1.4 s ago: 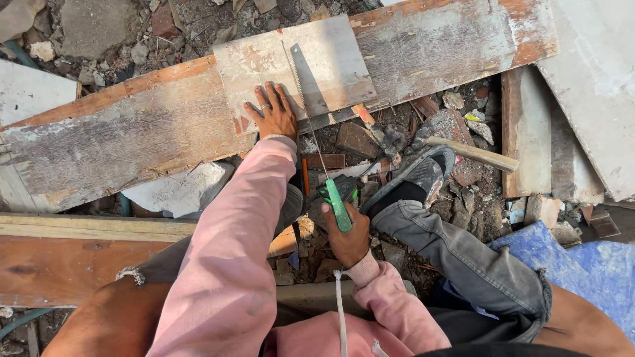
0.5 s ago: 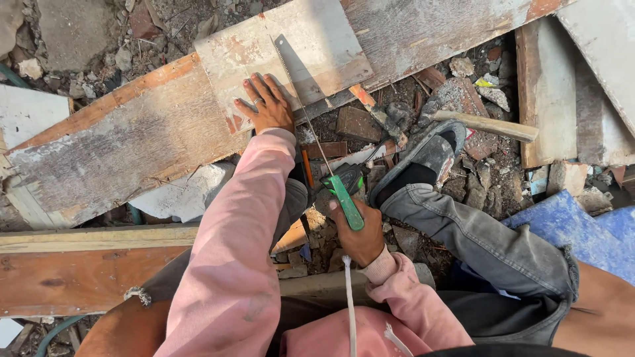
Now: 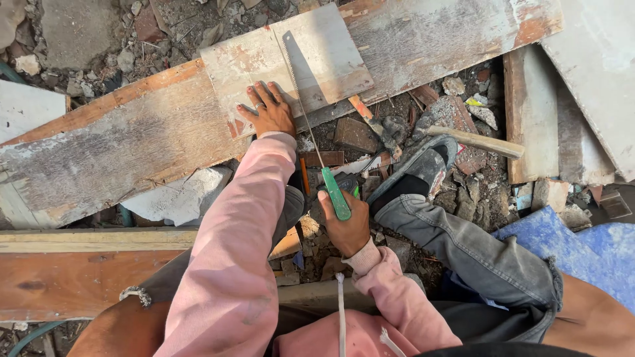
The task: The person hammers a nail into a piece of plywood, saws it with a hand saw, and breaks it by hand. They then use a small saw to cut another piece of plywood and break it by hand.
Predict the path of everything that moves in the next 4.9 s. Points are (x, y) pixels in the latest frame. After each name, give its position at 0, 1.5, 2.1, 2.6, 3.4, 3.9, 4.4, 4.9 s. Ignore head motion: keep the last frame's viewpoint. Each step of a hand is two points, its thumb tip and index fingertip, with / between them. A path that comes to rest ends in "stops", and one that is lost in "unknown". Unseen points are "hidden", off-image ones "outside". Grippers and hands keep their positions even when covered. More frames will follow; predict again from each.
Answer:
green-handled hand saw: (312, 137) (343, 184) (339, 196) (320, 181) (326, 172) (335, 216) (342, 220) (330, 186)
small plywood piece: (288, 69) (307, 93) (295, 104) (285, 92) (297, 99) (291, 101) (293, 103) (290, 92)
left hand: (277, 110)/(268, 83) (292, 116)/(286, 108) (276, 131)/(273, 117) (267, 128)/(265, 111) (278, 123)/(278, 115) (271, 120)/(271, 120) (274, 128)/(273, 115) (269, 120)/(270, 105)
right hand: (321, 195)/(325, 204) (354, 256)/(355, 258) (361, 271)/(370, 283) (346, 269)/(355, 281) (339, 241)/(343, 248) (352, 279)/(352, 278) (353, 275)/(354, 278) (355, 261)/(354, 259)

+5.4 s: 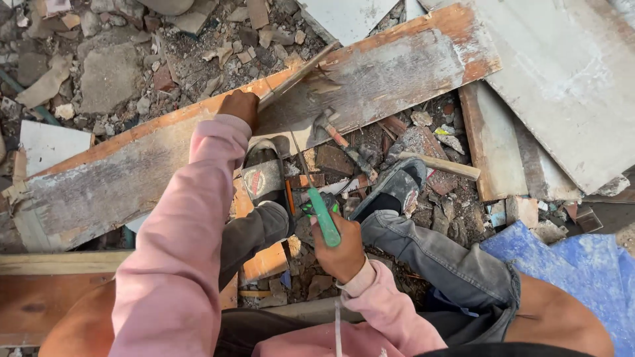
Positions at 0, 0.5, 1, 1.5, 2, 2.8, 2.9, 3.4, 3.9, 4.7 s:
green-handled hand saw: (303, 164) (291, 127) (276, 115) (283, 133) (269, 105) (251, 76) (263, 96) (296, 151) (280, 103) (289, 166)
small plywood piece: (283, 87) (273, 89) (273, 93) (266, 91) (270, 90) (262, 81) (272, 88) (272, 93) (288, 90) (274, 130)
left hand: (249, 112)/(252, 110) (248, 76)/(240, 76) (231, 50)/(229, 76) (227, 45)/(228, 68) (230, 60)/(231, 84) (223, 47)/(223, 73) (224, 51)/(223, 77) (228, 47)/(224, 73) (254, 78)/(246, 97) (262, 175)/(260, 138)
right hand: (318, 228)/(323, 233) (299, 178)/(303, 181) (289, 167)/(293, 172) (298, 187)/(301, 197) (282, 153)/(286, 166) (290, 134)/(287, 139) (285, 144)/(284, 146) (298, 174)/(297, 178) (299, 197)/(299, 198) (302, 217)/(305, 222)

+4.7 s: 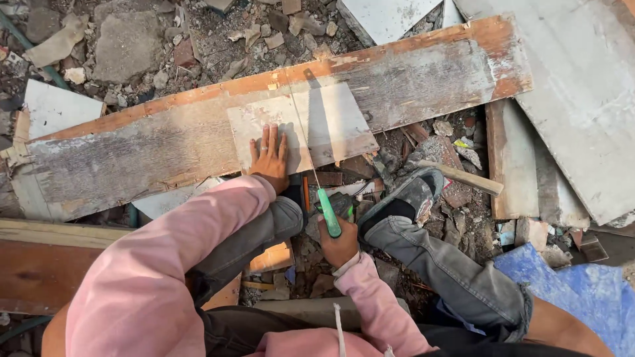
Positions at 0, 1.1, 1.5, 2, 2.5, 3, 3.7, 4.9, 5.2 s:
green-handled hand saw: (313, 167) (314, 72) (324, 100) (330, 99) (327, 92) (322, 71) (345, 122) (325, 89) (332, 101)
small plywood piece: (300, 129) (308, 61) (314, 51) (309, 75) (312, 77) (316, 77) (317, 79) (319, 82) (319, 76)
left hand: (281, 172)/(285, 135) (280, 22)/(272, 47) (296, 3)/(277, 31) (290, 63)/(280, 54) (282, 76)/(279, 58) (294, 76)/(279, 52) (297, 74)/(283, 56) (308, 63)/(282, 62) (319, 45)/(282, 66)
right hand: (320, 218)/(321, 223) (318, 116)/(318, 129) (331, 161)/(327, 170) (349, 163)/(358, 146) (341, 143)/(347, 137) (332, 116)/(334, 124) (356, 170)/(358, 165) (326, 123)/(329, 129) (336, 145)/(339, 155)

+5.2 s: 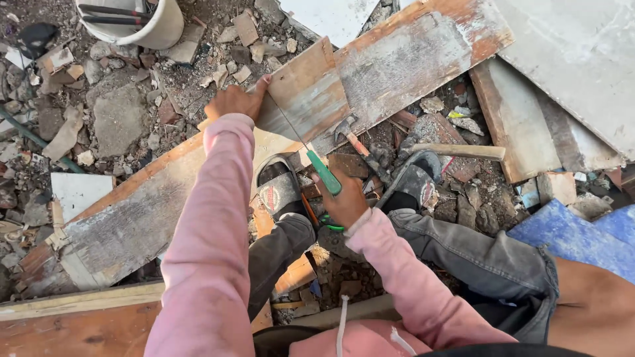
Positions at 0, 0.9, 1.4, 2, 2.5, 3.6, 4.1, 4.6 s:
green-handled hand saw: (299, 136) (309, 163) (322, 191) (292, 133) (273, 137) (265, 138) (286, 161) (292, 193)
small plywood piece: (283, 107) (280, 107) (285, 117) (290, 114) (271, 112) (261, 109) (262, 107) (267, 120)
left hand: (270, 80)/(244, 110) (263, 79)/(236, 108) (265, 89)/(241, 117) (268, 92)/(248, 110) (250, 98)/(243, 82) (248, 77)/(228, 99) (260, 80)/(237, 95) (256, 78)/(233, 92)
right hand: (316, 180)/(324, 185) (333, 212)/(339, 219) (346, 236)/(345, 232) (303, 175)/(313, 179) (286, 172)/(296, 175) (283, 176)/(290, 177) (301, 211)/(304, 210) (306, 238)/(309, 228)

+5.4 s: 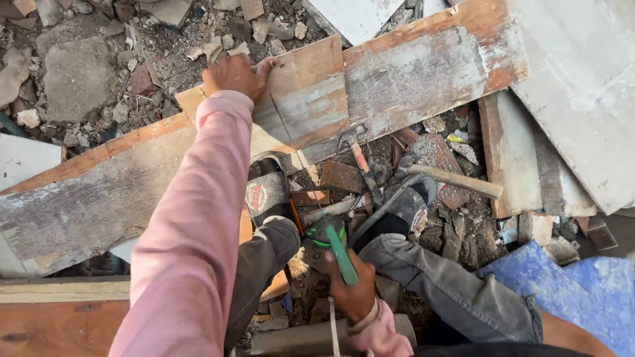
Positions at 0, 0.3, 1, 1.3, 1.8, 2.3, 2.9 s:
green-handled hand saw: (314, 190) (293, 133) (299, 125) (327, 179) (310, 147) (358, 140) (322, 172)
small plywood piece: (276, 101) (286, 102) (291, 98) (290, 104) (296, 103) (294, 89) (288, 95)
left hand: (275, 57)/(245, 70) (280, 61)/(250, 75) (284, 61)/(255, 69) (278, 59)/(251, 65) (291, 71)/(261, 79) (289, 57)/(259, 65) (286, 56)/(262, 64)
right hand: (323, 234)/(325, 223) (299, 176)/(304, 181) (302, 160)/(308, 169) (349, 238)/(351, 222) (321, 190)/(322, 195) (381, 177)/(381, 187) (337, 230)/(345, 241)

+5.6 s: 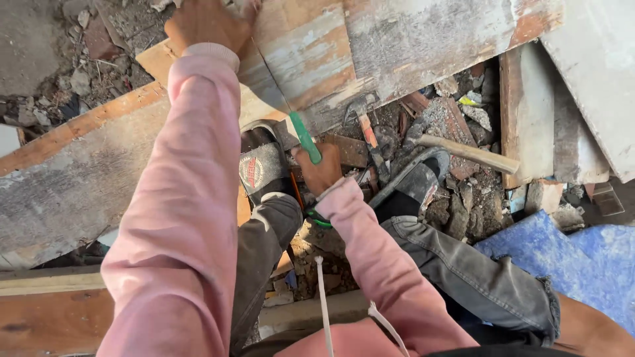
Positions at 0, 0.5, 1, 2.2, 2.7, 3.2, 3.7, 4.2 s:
green-handled hand saw: (285, 99) (310, 163) (315, 148) (310, 123) (307, 122) (306, 116) (297, 95) (271, 87)
small plywood piece: (266, 55) (265, 55) (264, 61) (310, 143) (303, 139) (305, 137) (276, 30) (237, 34)
left hand: outside/(220, 5) outside/(220, 8) (263, 19)/(227, 27) (278, 191)/(285, 174) (284, 187)/(285, 174) (278, 184)/(288, 158) (238, 14)/outside (203, 14)/outside
right hand: (310, 170)/(318, 180) (329, 225)/(331, 223) (328, 212)/(332, 215) (316, 194)/(314, 193) (313, 194)/(313, 192) (313, 193)/(317, 195) (305, 145)/(310, 158) (289, 134)/(302, 147)

